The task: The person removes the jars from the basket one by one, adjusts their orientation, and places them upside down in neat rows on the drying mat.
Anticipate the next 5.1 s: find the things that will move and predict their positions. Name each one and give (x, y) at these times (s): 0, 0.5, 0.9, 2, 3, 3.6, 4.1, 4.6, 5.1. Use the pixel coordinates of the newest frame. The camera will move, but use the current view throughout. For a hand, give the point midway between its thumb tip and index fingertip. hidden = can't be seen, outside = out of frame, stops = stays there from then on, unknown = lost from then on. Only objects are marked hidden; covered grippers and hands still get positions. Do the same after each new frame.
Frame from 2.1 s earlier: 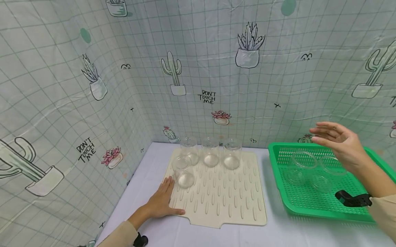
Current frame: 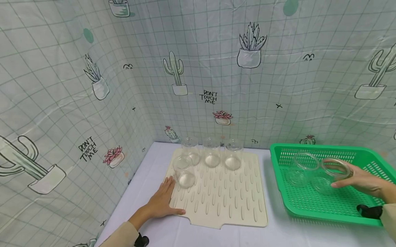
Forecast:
clear plastic jar: (329, 176) (335, 172) (348, 166) (334, 153) (294, 154) (275, 159) (271, 160) (266, 160) (264, 161)
right hand: (326, 170) (331, 163) (343, 159) (328, 149) (284, 154) (267, 158) (264, 161) (261, 160) (257, 164)

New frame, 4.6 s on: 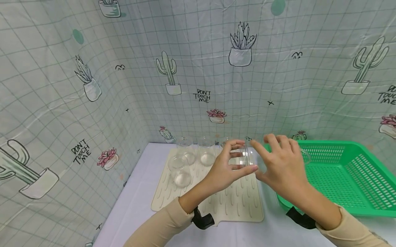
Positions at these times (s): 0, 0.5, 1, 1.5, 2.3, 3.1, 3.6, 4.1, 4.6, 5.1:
clear plastic jar: (259, 156) (256, 156) (253, 154) (249, 152) (247, 153) (239, 152) (226, 157) (217, 166) (210, 169) (205, 172)
left hand: (250, 153) (249, 155) (240, 152) (235, 148) (233, 148) (209, 142) (182, 146) (172, 163) (174, 177) (178, 187)
right hand: (254, 156) (251, 160) (266, 147) (270, 147) (262, 148) (253, 146) (240, 150) (223, 157) (213, 161) (206, 163)

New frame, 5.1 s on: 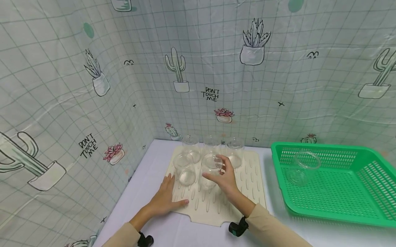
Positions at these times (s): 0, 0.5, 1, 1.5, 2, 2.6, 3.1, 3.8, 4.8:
right hand: (212, 163) (210, 163) (207, 163) (209, 161) (227, 144) (266, 133) (296, 132) (310, 146) (306, 160)

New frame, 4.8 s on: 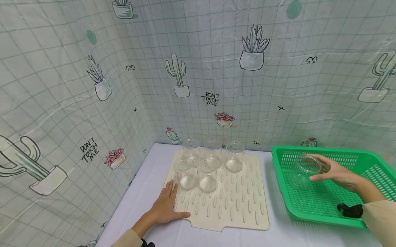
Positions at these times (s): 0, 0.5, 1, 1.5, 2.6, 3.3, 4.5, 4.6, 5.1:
clear plastic jar: (304, 172) (304, 172) (304, 171) (312, 165) (325, 164) (319, 161) (286, 161) (284, 161) (274, 164)
right hand: (307, 164) (303, 167) (303, 165) (310, 160) (324, 158) (315, 158) (281, 160) (279, 160) (268, 159)

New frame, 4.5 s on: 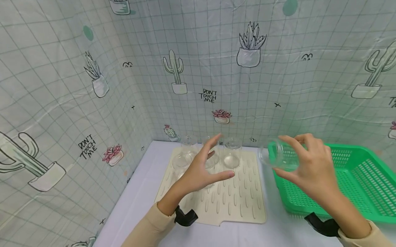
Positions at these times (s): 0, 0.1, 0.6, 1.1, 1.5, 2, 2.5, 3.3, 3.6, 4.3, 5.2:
clear plastic jar: (282, 155) (280, 155) (270, 158) (266, 157) (263, 157) (263, 156) (263, 155) (264, 156) (265, 157) (264, 157) (258, 154)
left hand: (227, 152) (231, 150) (247, 150) (256, 151) (256, 154) (253, 152) (250, 150) (251, 151) (252, 151) (245, 146) (199, 142)
right hand: (277, 155) (276, 155) (265, 154) (259, 154) (257, 155) (263, 155) (285, 150) (278, 153) (278, 153) (276, 151) (269, 147)

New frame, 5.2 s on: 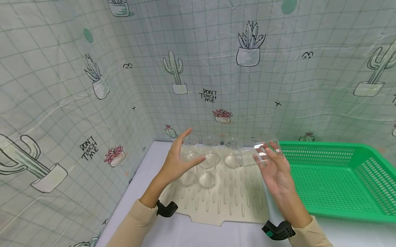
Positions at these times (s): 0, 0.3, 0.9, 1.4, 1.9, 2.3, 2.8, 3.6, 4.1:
clear plastic jar: (259, 154) (254, 157) (250, 159) (249, 160) (245, 164) (240, 166) (235, 169) (231, 170) (230, 170)
left hand: (199, 143) (186, 148) (178, 163) (181, 176) (185, 187) (185, 188) unknown
right hand: (269, 147) (266, 148) (262, 150) (257, 151) (251, 155) (243, 156) (235, 160) (230, 162) (228, 162)

